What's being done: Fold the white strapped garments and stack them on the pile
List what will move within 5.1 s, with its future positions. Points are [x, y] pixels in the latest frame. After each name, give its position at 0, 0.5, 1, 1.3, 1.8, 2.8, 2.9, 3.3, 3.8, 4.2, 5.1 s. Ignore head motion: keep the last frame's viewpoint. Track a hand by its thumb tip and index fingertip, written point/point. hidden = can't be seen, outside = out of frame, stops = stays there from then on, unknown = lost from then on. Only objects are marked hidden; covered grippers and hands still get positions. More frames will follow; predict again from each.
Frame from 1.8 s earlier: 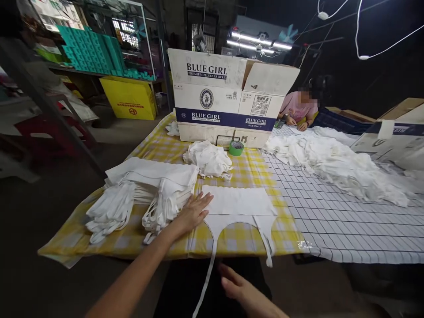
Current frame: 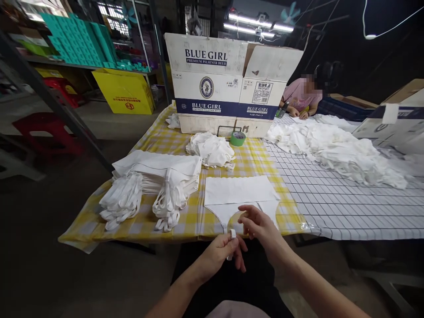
white strapped garment: [240, 195] [243, 192] [240, 190] [237, 192] [237, 190] [236, 191] [237, 191] [237, 191] [243, 190] [243, 190] [253, 176]
left hand: [239, 236]/[247, 251] [235, 222]/[241, 233] [231, 201]/[230, 202] [229, 198]/[230, 199] [230, 195]/[230, 198] [230, 198]/[229, 199] [230, 198]/[230, 199] [232, 199]/[229, 200] [211, 182]/[208, 177] [211, 183]/[209, 184] [216, 170]/[214, 173]
right hand: [244, 219]/[238, 211] [241, 219]/[235, 218] [238, 196]/[237, 199] [237, 199]/[233, 199] [238, 197]/[232, 198] [234, 197]/[227, 196] [233, 197]/[227, 196] [232, 197]/[229, 198] [270, 179]/[268, 178] [267, 175]/[269, 177] [283, 166]/[280, 170]

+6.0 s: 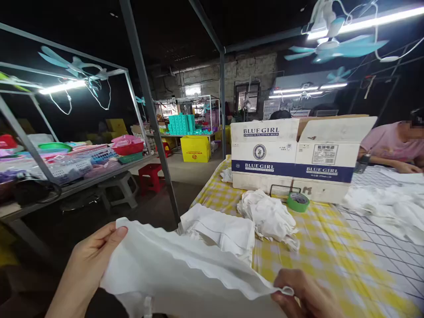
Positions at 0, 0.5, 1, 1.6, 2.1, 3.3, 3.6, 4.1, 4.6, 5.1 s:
white strapped garment: [189, 278] [222, 236] [221, 234] [213, 224] [210, 220] stops
white strapped garment: hidden hidden [264, 207] [262, 201] [294, 179] [331, 293] [347, 311] outside stops
small heap of crumpled white garments: [268, 216] [268, 216] [268, 216] [268, 216] [268, 216] [268, 216] [268, 216] [266, 209] [265, 206] [268, 208]
left hand: [126, 229]/[126, 224] [191, 205]/[194, 204] [195, 205]/[196, 201] [251, 227]/[251, 211] [283, 189]/[277, 187] [303, 243]/[297, 238] [303, 252]/[300, 251] [315, 247]/[320, 241] [290, 238]/[287, 235] [273, 206]/[272, 205]

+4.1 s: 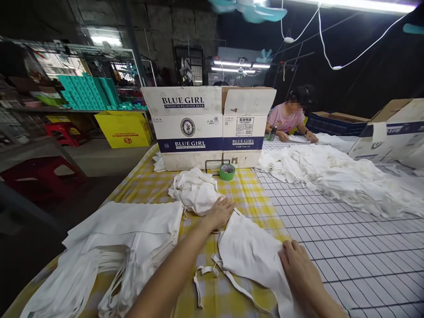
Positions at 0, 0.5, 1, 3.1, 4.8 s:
white strapped garment: [255, 254] [255, 254] [255, 254] [249, 217] [245, 232]
left hand: [232, 213]/[236, 206] [211, 213]/[210, 211] [196, 188]/[196, 187] unknown
right hand: [283, 250]/[284, 252] [282, 250]/[282, 251] [286, 250]/[286, 245] [349, 181]/[333, 170] unknown

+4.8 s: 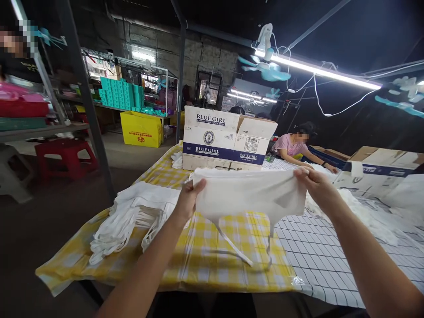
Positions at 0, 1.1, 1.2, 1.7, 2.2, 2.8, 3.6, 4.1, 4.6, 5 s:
white strapped garment: [250, 194] [231, 243] [231, 244] [231, 228] stops

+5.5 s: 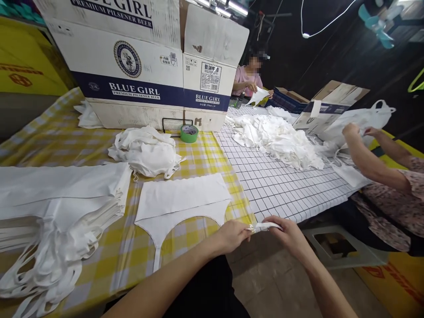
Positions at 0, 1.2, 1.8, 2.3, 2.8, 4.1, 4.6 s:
left hand: [250, 231]/[250, 243] [250, 239]/[245, 251] [250, 233]/[250, 245] [238, 207]/[238, 219] [216, 211]/[215, 218] [207, 198]/[209, 199] [206, 199]/[209, 201]

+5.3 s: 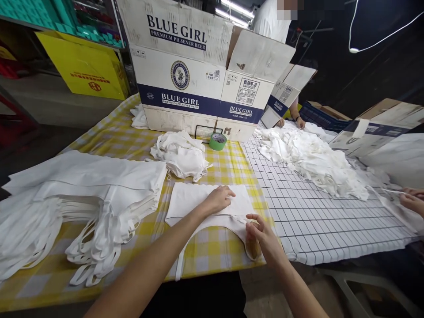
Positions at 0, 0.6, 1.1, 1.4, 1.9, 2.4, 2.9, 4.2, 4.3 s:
white strapped garment: [209, 207] [208, 206] [213, 209] [209, 212] [207, 214] [199, 224] [202, 219] [207, 211] [208, 210]
right hand: [248, 222]/[247, 218] [255, 291]/[255, 271] [199, 297]/[200, 278] [185, 316]/outside outside [214, 313]/[201, 286] [209, 244]/[204, 254] [207, 218]/[203, 221] [207, 217]/[203, 221]

